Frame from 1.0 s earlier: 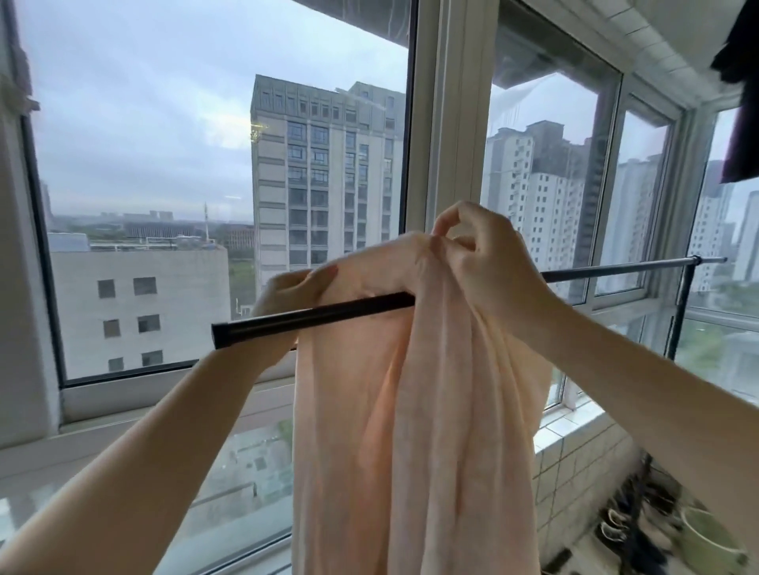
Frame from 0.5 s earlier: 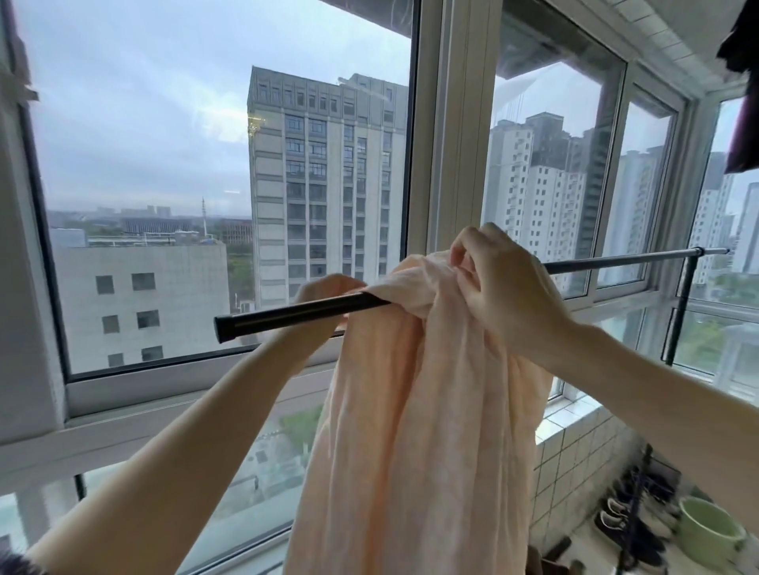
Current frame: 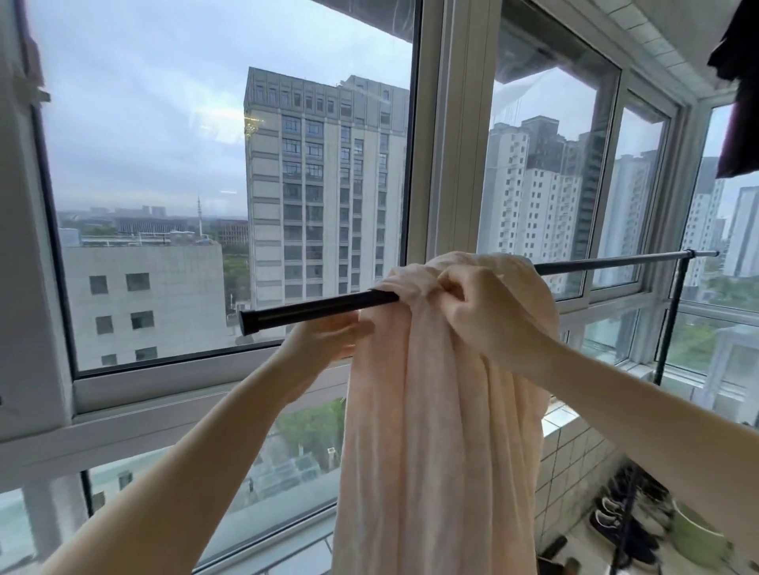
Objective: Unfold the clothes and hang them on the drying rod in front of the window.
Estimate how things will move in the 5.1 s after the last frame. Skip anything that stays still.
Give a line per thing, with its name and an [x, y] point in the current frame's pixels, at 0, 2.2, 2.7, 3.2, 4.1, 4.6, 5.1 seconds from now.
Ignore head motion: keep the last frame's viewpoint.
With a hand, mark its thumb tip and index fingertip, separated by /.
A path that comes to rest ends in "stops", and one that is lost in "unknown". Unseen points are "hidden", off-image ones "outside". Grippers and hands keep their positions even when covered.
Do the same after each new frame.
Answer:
peach cloth with navy trim: [441, 421] [419, 399] [451, 402] [422, 368] [433, 395] [446, 412] [454, 400]
right hand: [429, 283]/[432, 301] [474, 251]/[469, 265] [406, 305]/[424, 290] [411, 186]/[413, 193] [443, 234]/[458, 263] [427, 282]/[424, 280] [518, 266]/[517, 292]

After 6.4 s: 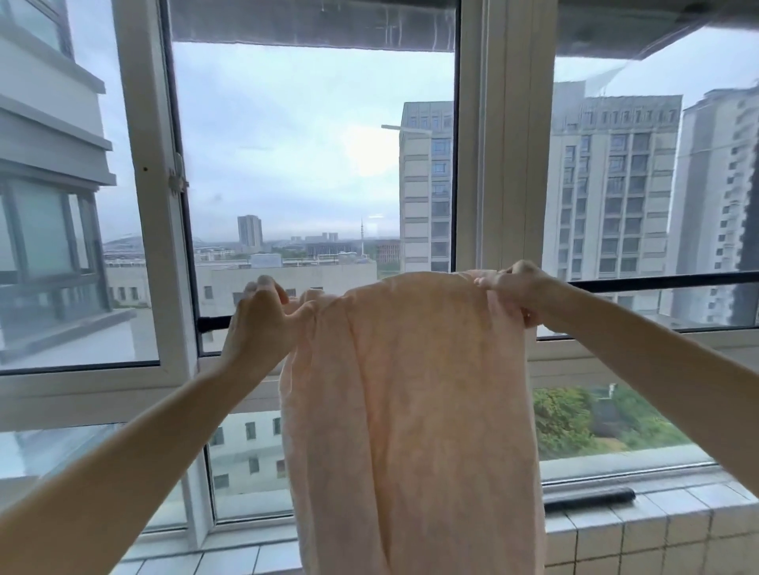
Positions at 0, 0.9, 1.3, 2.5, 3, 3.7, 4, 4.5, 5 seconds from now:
peach cloth with navy trim: [413, 427] [385, 470] [388, 463] [498, 401] [526, 402] [487, 391] [491, 385] [551, 372] [673, 374]
left hand: [315, 298]/[287, 300] [340, 390]/[326, 378] [321, 334]/[298, 314] [391, 299]/[389, 283] [439, 281]/[439, 288] [519, 288]/[514, 281] [530, 278]/[528, 280] [609, 273]/[602, 278] [671, 255]/[667, 263]
right hand: [479, 278]/[484, 295] [463, 323]/[471, 323] [451, 336]/[492, 309] [615, 287]/[637, 302] [665, 259]/[664, 267] [632, 281]/[644, 264] [642, 283]/[651, 276] [703, 258]/[691, 260] outside/[750, 254]

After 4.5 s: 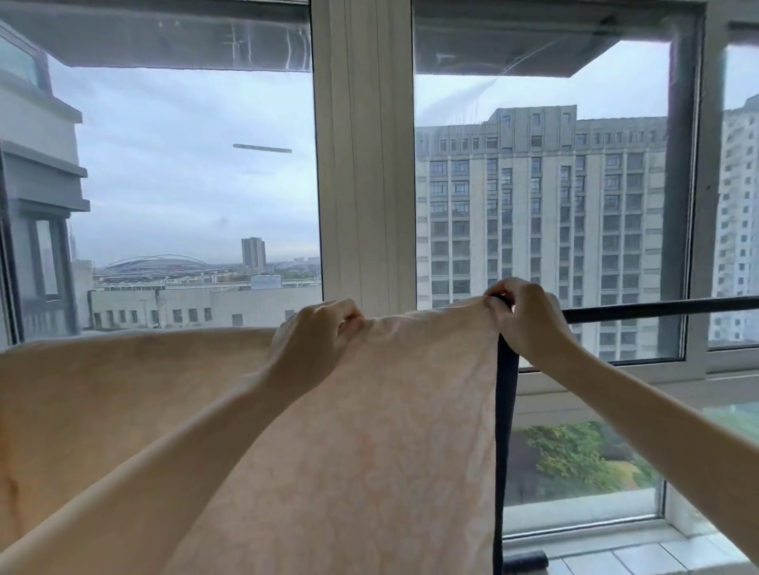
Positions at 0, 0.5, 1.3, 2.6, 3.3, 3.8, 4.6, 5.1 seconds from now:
peach cloth with navy trim: [261, 451] [389, 460] [367, 470] [253, 471] [295, 456] [296, 452] [270, 468] [312, 436]
left hand: [364, 316]/[362, 321] [432, 293]/[430, 303] [425, 313]/[428, 320] [36, 347]/[54, 337] [37, 308]/[39, 327] [2, 288]/[5, 315] [55, 312]/[55, 328] [66, 265]/[64, 281]
right hand: [491, 294]/[484, 296] [560, 292]/[552, 288] [536, 305]/[527, 309] [216, 332]/[203, 338] [305, 279]/[295, 282] [409, 302]/[401, 301] [240, 313]/[247, 328] [380, 262]/[382, 270]

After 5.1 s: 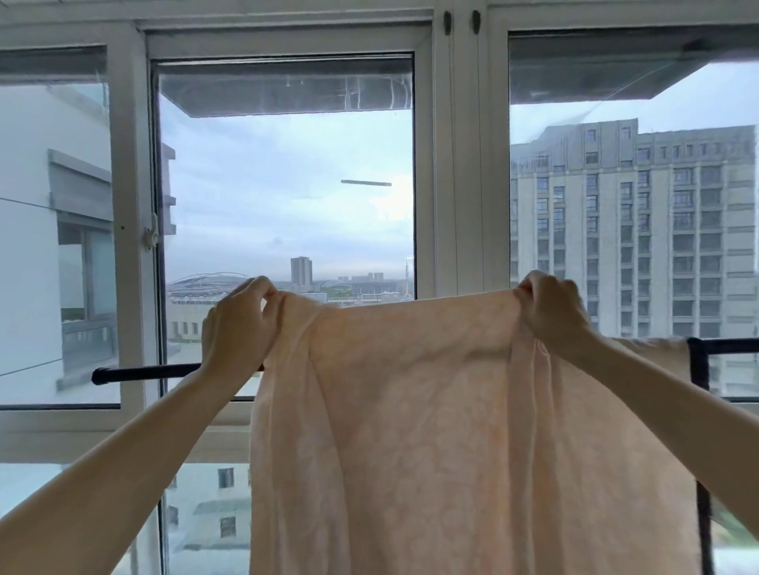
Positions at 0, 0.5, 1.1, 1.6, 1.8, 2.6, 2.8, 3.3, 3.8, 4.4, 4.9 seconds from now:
peach cloth with navy trim: [474, 445] [481, 461] [468, 468] [474, 471] [464, 460] [452, 464] [443, 461] [387, 463] [316, 470] [316, 462] [300, 467]
left hand: [278, 289]/[275, 301] [335, 331]/[337, 337] [258, 355]/[258, 356] [272, 367]/[268, 392] [234, 349]/[235, 371] [199, 356]/[196, 370] [201, 355]/[197, 377] [202, 408]/[206, 415] [168, 370]/[168, 392] [121, 333]/[135, 341] [142, 372]/[138, 372]
right hand: [518, 289]/[518, 296] [559, 321]/[557, 332] [394, 357]/[392, 344] [396, 336]/[400, 342] [442, 324]/[449, 337] [433, 338]/[426, 338] [365, 351]/[365, 343] [277, 359]/[294, 349] [263, 355]/[263, 356] [410, 331]/[410, 333] [252, 357]/[249, 360]

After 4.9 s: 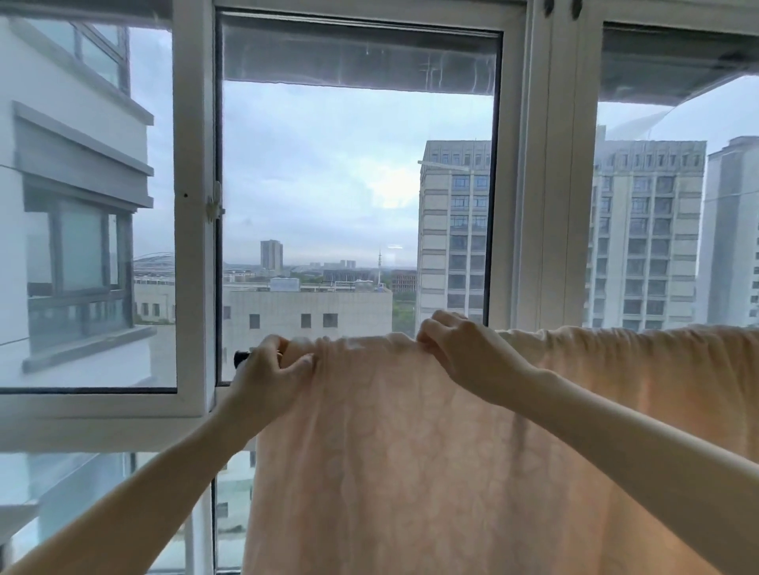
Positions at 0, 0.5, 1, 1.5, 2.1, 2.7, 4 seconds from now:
peach cloth with navy trim: [522, 456] [562, 442] [569, 451] [543, 442] [540, 447] [509, 454] [534, 472]
left hand: [308, 355]/[300, 355] [342, 329]/[349, 339] [357, 391]/[341, 410] [362, 370]/[363, 368] [312, 329]/[313, 323] [293, 379]/[287, 396] [330, 344]/[312, 389]
right hand: [428, 342]/[422, 344] [538, 320]/[534, 333] [492, 327]/[482, 322] [452, 324]/[442, 324] [547, 308]/[535, 305] [385, 345]/[386, 345] [422, 340]/[414, 322]

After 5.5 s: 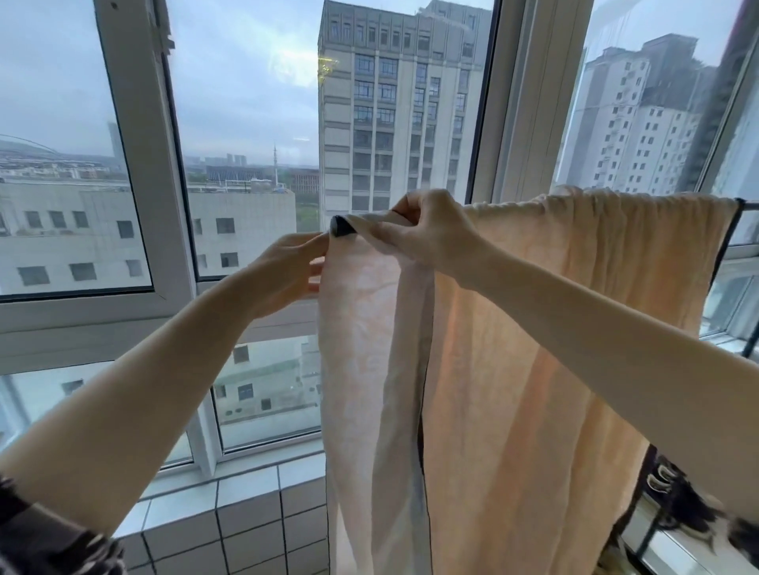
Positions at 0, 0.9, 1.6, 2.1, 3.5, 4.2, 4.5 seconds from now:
peach cloth with navy trim: [522, 379] [504, 416] [504, 410] [510, 406] [498, 385] [547, 369] [595, 355]
left hand: [342, 233]/[357, 254] [339, 288]/[331, 295] [329, 296]/[327, 305] [321, 293]/[318, 298] [270, 237]/[274, 234] [354, 204]/[374, 202] [413, 230]/[409, 218]
right hand: [364, 226]/[387, 228] [350, 309]/[380, 330] [322, 335]/[371, 359] [359, 355]/[370, 376] [371, 203]/[366, 207] [506, 200]/[503, 212] [528, 204]/[524, 210]

